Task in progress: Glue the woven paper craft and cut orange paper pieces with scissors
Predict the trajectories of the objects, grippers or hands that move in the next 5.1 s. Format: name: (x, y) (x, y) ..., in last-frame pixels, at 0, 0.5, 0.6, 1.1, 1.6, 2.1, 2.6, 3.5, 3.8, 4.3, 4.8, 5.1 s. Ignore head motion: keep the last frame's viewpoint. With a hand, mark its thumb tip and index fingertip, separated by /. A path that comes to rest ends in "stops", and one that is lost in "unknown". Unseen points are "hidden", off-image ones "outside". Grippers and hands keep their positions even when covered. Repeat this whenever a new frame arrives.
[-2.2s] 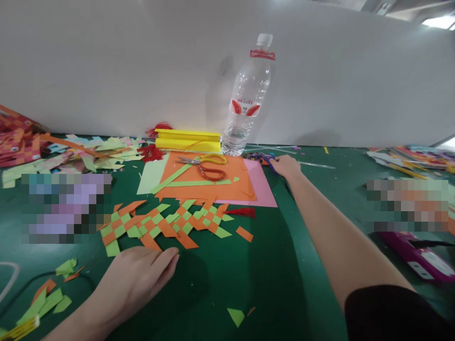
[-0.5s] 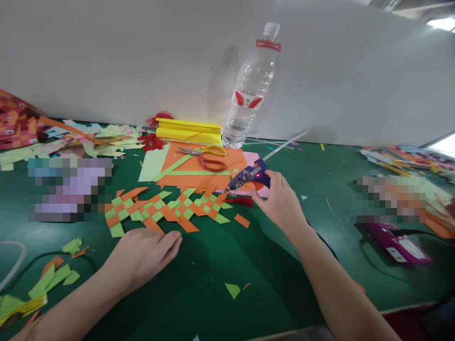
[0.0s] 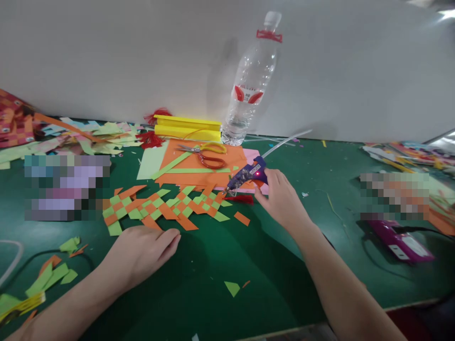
blue hot glue gun: (250, 174) (248, 175) (248, 175) (248, 176) (247, 176) (247, 176) (246, 176) (246, 176) (246, 176) (247, 175) (252, 171) (262, 167)
left hand: (175, 235)/(170, 238) (175, 235)/(171, 239) (176, 235)/(171, 239) (176, 235)/(172, 235) (176, 237)/(178, 228) (176, 238)/(178, 230) (175, 237)/(178, 230) (176, 237)/(175, 233) stops
right hand: (257, 187)/(258, 172) (259, 185)/(256, 170) (259, 185)/(256, 171) (261, 185)/(255, 171) (262, 185)/(255, 173) (261, 185)/(255, 172) (260, 185)/(256, 173) (258, 187)/(254, 174) (258, 187)/(255, 173) (258, 186)/(255, 172) (258, 184)/(261, 168) (265, 179)/(272, 164)

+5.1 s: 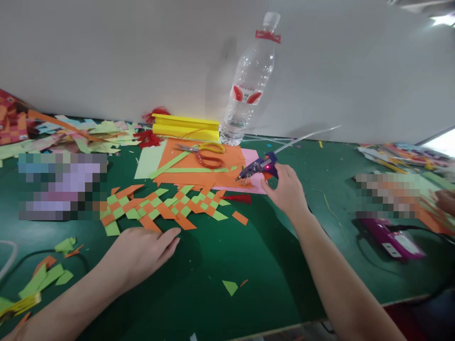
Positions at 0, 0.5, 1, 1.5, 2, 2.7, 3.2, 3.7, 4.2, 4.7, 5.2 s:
blue hot glue gun: (260, 167) (275, 153) (267, 145) (263, 146) (266, 143) (266, 148) stops
left hand: (173, 237)/(173, 233) (173, 237)/(174, 233) (174, 237)/(175, 233) (176, 236)/(175, 233) (175, 236)/(174, 234) (174, 237)/(176, 231) (170, 230)/(173, 219) (172, 231)/(175, 218) (182, 258)/(193, 246) (184, 260)/(194, 250) (186, 262)/(194, 253)
right hand: (263, 179)/(270, 164) (270, 162)/(282, 156) (262, 151)/(274, 150) (262, 150)/(276, 149) (265, 144)/(274, 135) (198, 239)/(196, 224) (196, 272)/(184, 234) (201, 250)/(192, 223) (227, 179)/(222, 178) unknown

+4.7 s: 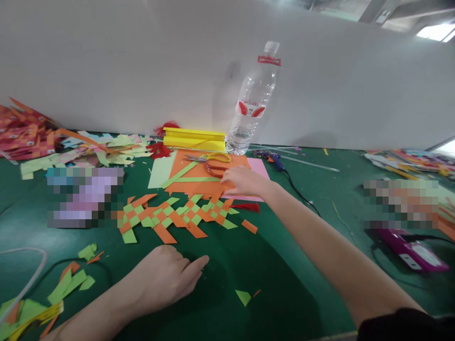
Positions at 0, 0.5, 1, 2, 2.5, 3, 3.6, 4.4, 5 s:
orange paper sheets: (210, 183) (210, 183) (210, 183) (208, 176) hidden hidden (207, 172) stops
left hand: (198, 268)/(206, 259) (200, 271)/(206, 261) (199, 271)/(203, 265) (195, 245)/(199, 240) (196, 245)/(197, 223) (197, 246)/(197, 228) stops

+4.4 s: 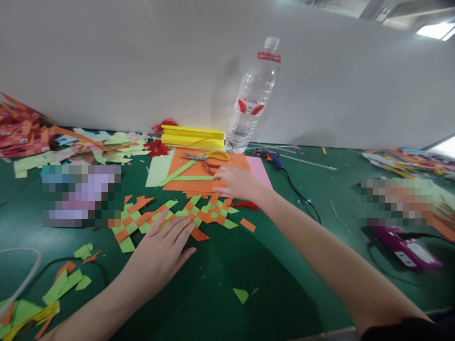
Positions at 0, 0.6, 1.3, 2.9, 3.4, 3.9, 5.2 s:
orange and green woven paper craft: (175, 215) (175, 215) (175, 214) (175, 214) (164, 212) (179, 213) (179, 213)
orange paper sheets: (205, 174) (204, 172) (204, 161) (214, 94) (224, 170) (224, 256) (231, 277)
left hand: (195, 245)/(194, 227) (194, 244)/(195, 227) (194, 245)/(194, 228) (194, 246)/(195, 227) (190, 238)/(193, 222) (174, 215)/(173, 205) (200, 285)/(204, 287)
right hand: (213, 188)/(213, 182) (210, 188)/(210, 187) (222, 164)/(221, 169) (262, 96)/(259, 108) (255, 157)/(250, 155) (234, 200)/(226, 202) unknown

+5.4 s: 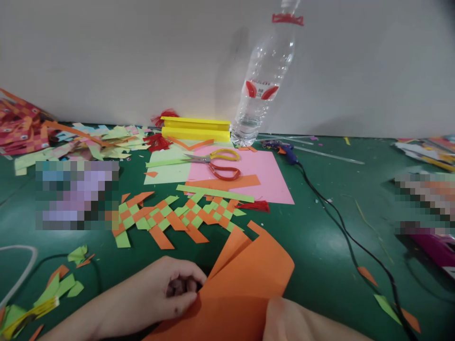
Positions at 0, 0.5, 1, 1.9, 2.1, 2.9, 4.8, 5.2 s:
orange paper sheets: (236, 294) (235, 296) (231, 289) (189, 318) (185, 320) hidden (207, 270) (213, 263)
left hand: (200, 301)/(204, 302) (199, 300)/(203, 300) (200, 297)/(203, 293) (195, 281)/(201, 258) (184, 241)/(198, 246) (160, 217)/(177, 212) (153, 214)/(154, 213) (154, 216)/(158, 215)

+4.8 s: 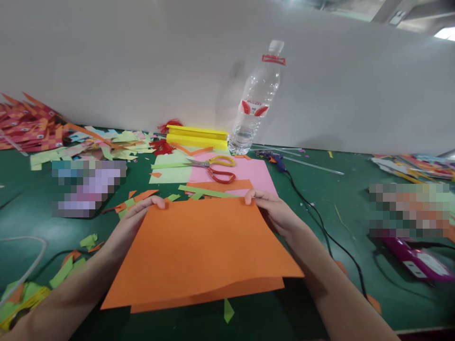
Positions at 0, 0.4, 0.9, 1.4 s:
orange paper sheets: (205, 251) (210, 246) (220, 242) (224, 261)
left hand: (162, 204)/(162, 204) (162, 207)/(164, 207) (181, 213)/(177, 202) (190, 229)/(188, 209)
right hand: (248, 200)/(248, 203) (252, 191)/(250, 201) (250, 198)/(246, 184) (233, 225)/(226, 209)

